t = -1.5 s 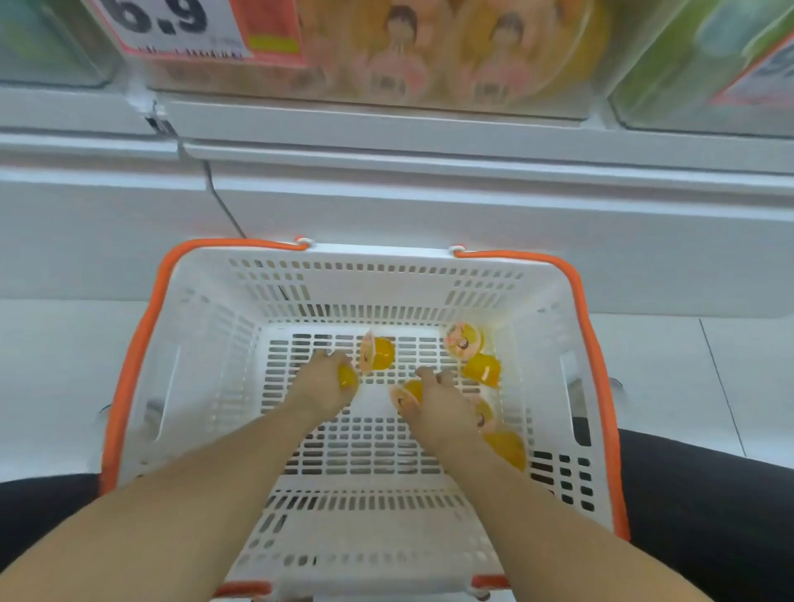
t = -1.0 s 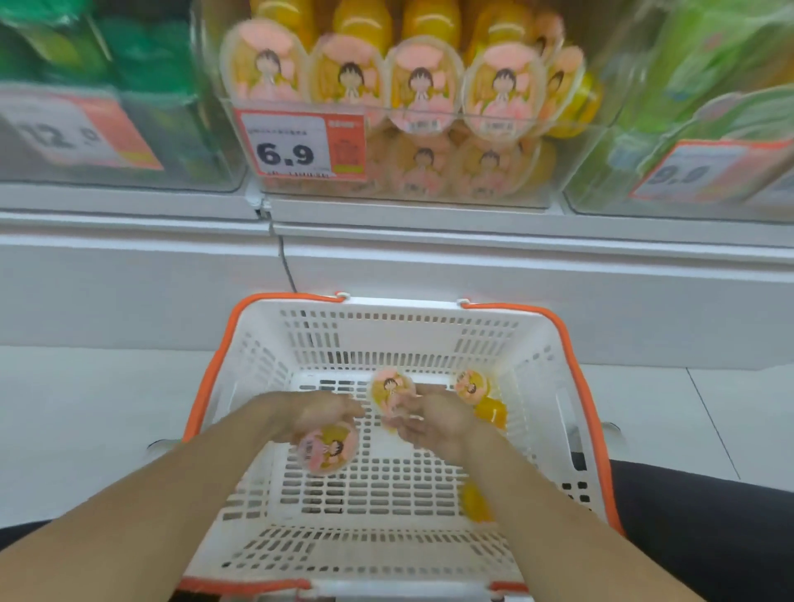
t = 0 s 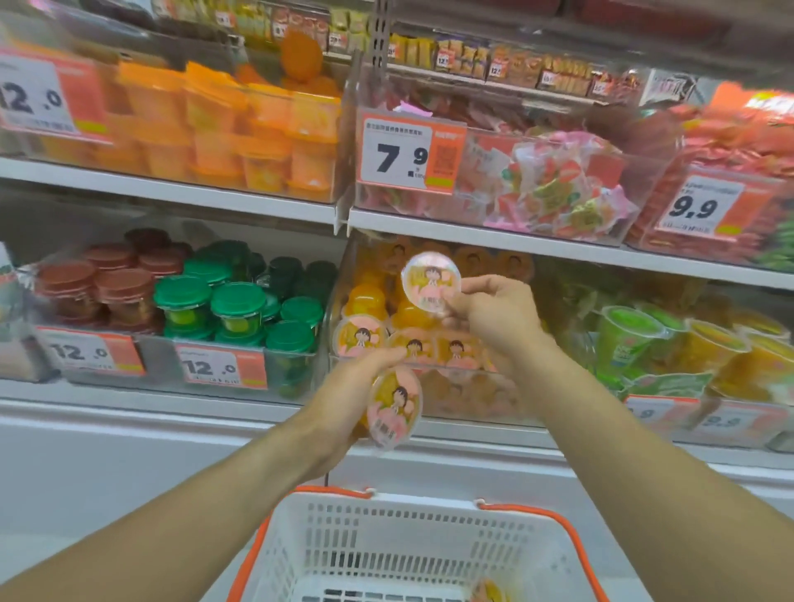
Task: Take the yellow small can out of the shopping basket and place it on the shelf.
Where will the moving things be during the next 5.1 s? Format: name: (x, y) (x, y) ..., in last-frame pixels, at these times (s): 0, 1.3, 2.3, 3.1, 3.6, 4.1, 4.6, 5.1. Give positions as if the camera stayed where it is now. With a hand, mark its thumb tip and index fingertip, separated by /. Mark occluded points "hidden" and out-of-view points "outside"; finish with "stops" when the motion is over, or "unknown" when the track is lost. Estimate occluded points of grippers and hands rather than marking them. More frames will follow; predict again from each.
yellow jelly cup with pink cartoon lid: (391, 406) (427, 371) (441, 278) stops
yellow jelly cup with pink cartoon lid: (431, 282) (395, 276) stops
yellow jelly cup with pink cartoon lid: outside outside outside outside outside outside (422, 417) (434, 445)
yellow jelly cup with pink cartoon lid: outside outside outside outside outside (571, 598) (578, 498) (550, 383)
left hand: (406, 349)/(419, 350) (410, 334)/(432, 345) (415, 359)/(397, 323) (443, 593)/(426, 585) outside outside (414, 444)/(434, 442) (526, 374)/(514, 428)
right hand: (444, 299)/(451, 296) (435, 391)/(434, 393) (458, 286)/(469, 297) (498, 524)/(498, 528) outside outside (566, 472)/(563, 493) (543, 373)/(513, 366)

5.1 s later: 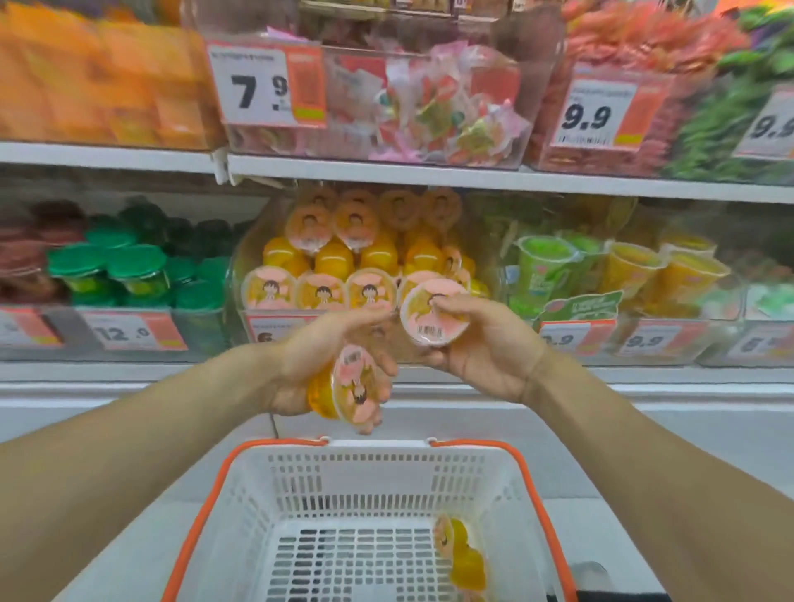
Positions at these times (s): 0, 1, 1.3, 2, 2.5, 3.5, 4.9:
yellow jelly cup with pink cartoon lid: (345, 385) (311, 339) (294, 335) (318, 333) (341, 315) (446, 220) hidden
yellow jelly cup with pink cartoon lid: (433, 312) (392, 241) (406, 219) (399, 219) stops
left hand: (403, 303)/(406, 359) (330, 284)/(350, 301) (303, 295)/(334, 298) (334, 310)/(337, 299) (379, 331)/(362, 283) (342, 321)/(339, 260) (462, 587)/outside
right hand: (423, 302)/(402, 299) (414, 253)/(417, 243) (438, 226)/(435, 231) (436, 217)/(441, 228) (374, 326)/(368, 316) (459, 243)/(473, 240) (460, 600)/(468, 590)

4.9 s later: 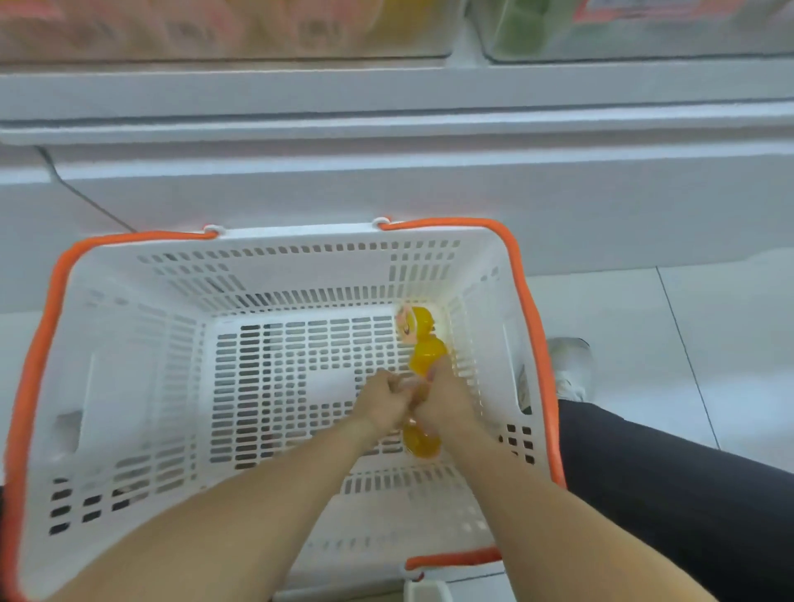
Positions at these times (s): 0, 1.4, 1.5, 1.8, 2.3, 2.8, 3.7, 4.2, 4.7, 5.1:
yellow jelly cup with pink cartoon lid: (428, 356) (184, 21) (162, 33) outside outside outside outside stops
yellow jelly cup with pink cartoon lid: (411, 389) outside outside outside (25, 82) outside outside outside outside outside

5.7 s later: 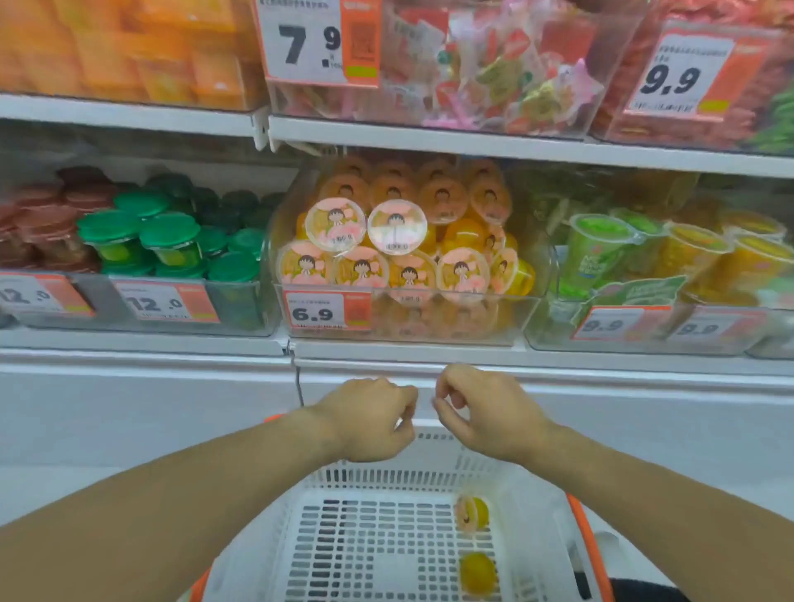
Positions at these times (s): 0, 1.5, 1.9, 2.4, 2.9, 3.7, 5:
yellow jelly cup with pink cartoon lid: (478, 572) (509, 522) (530, 392) (495, 348) (476, 246) (454, 233) (453, 236)
yellow jelly cup with pink cartoon lid: (471, 513) (435, 488) (421, 411) (418, 396) (432, 348) (416, 348) (416, 348)
left hand: (408, 415)/(405, 412) (416, 483)/(413, 486) (428, 380)/(443, 399) (465, 329)/(481, 350) (448, 290)/(458, 296) (423, 299)/(407, 230) (426, 296)/(412, 247)
right hand: (438, 396)/(440, 391) (511, 501)/(493, 515) (508, 356)/(493, 385) (496, 274)/(434, 338) (490, 227)/(493, 221) (454, 242)/(471, 222) (457, 242)/(480, 211)

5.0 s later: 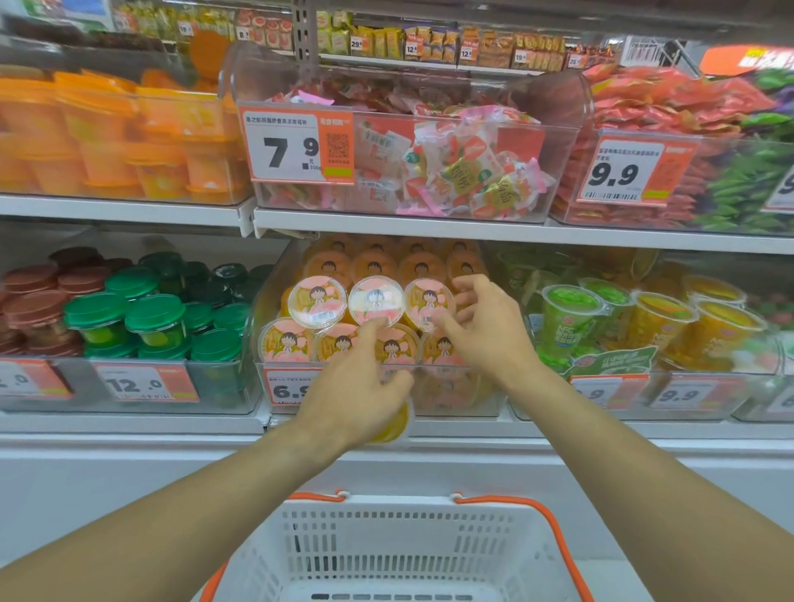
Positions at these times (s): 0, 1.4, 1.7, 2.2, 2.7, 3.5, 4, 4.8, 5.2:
yellow jelly cup with pink cartoon lid: (392, 422) (475, 300) (474, 300) (475, 308) (470, 303) hidden hidden (477, 311) (477, 311)
left hand: (403, 366)/(389, 316) (440, 356)/(422, 297) (436, 359)/(417, 302) (427, 363)/(412, 307) (419, 363)/(414, 307) (389, 354)/(384, 304) (380, 349)/(382, 301) (372, 367)/(358, 310) (367, 384)/(330, 328)
right hand: (433, 310)/(455, 279) (491, 303)/(497, 329) (481, 304)/(478, 270) (501, 309)/(502, 308) (448, 320)/(453, 279) (420, 308)/(420, 269) (417, 308)/(420, 263) (423, 372)/(434, 316) (415, 394)/(436, 339)

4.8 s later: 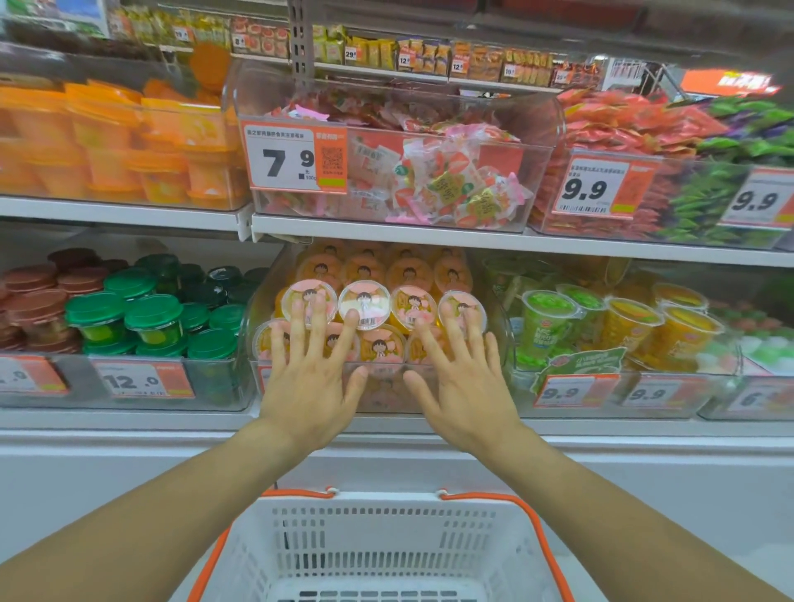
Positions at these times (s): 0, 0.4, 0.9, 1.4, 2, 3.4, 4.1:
white shopping basket with orange handles: (385, 552) (385, 552) (385, 552) (385, 552) outside outside outside
left hand: (361, 365)/(349, 312) (357, 381)/(322, 329) (323, 470)/(320, 478) outside (422, 586)/outside unknown
right hand: (409, 370)/(420, 318) (402, 390)/(422, 339) (446, 503)/(461, 525) outside/(532, 572) (396, 511)/(391, 539) outside unknown

